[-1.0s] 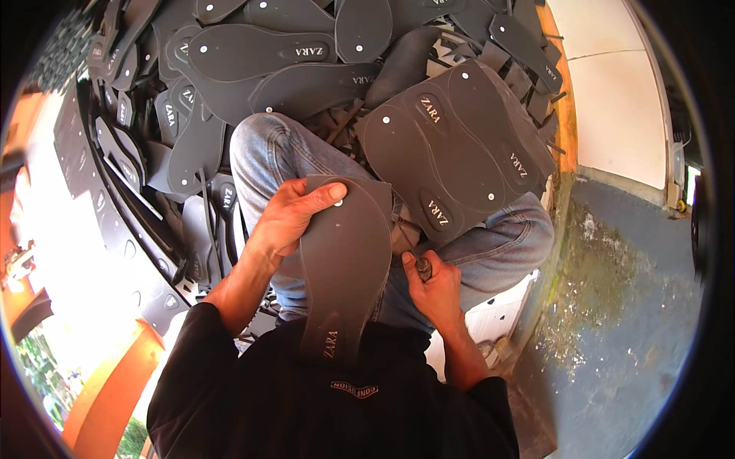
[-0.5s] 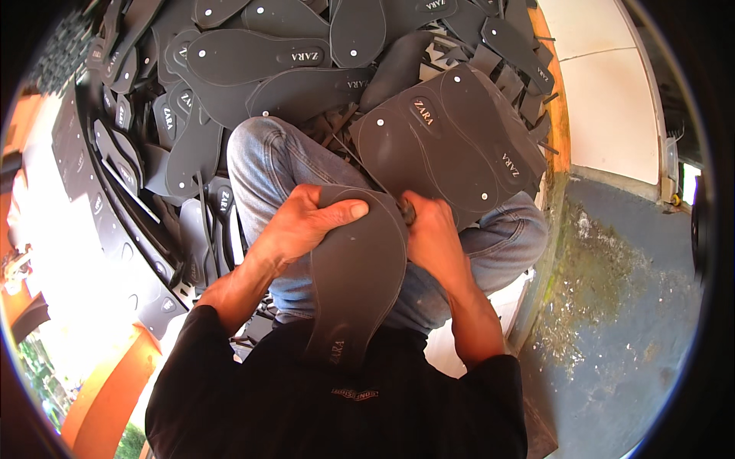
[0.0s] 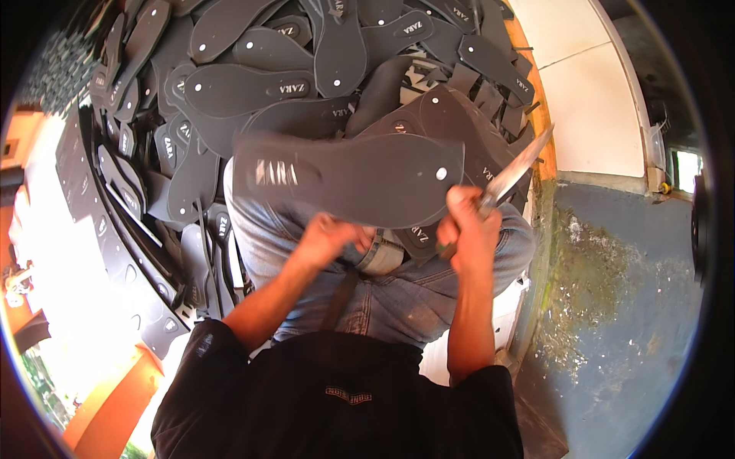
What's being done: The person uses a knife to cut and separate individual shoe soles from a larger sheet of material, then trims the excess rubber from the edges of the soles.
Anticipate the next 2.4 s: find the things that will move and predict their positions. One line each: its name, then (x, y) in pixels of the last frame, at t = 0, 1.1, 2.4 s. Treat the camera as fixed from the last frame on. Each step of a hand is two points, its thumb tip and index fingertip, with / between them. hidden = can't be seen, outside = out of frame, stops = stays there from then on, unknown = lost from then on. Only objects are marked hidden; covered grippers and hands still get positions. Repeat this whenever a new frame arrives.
dark gray ZARA shoe sole: (356, 179) (340, 236) (340, 289)
steel knife with dark handle: (503, 184) (431, 212) (421, 177)
left hand: (366, 215)/(374, 215) (367, 277)/(371, 272) (362, 221)/(364, 228)
right hand: (447, 193)/(441, 205) (407, 245)/(412, 260) (386, 218)/(391, 228)

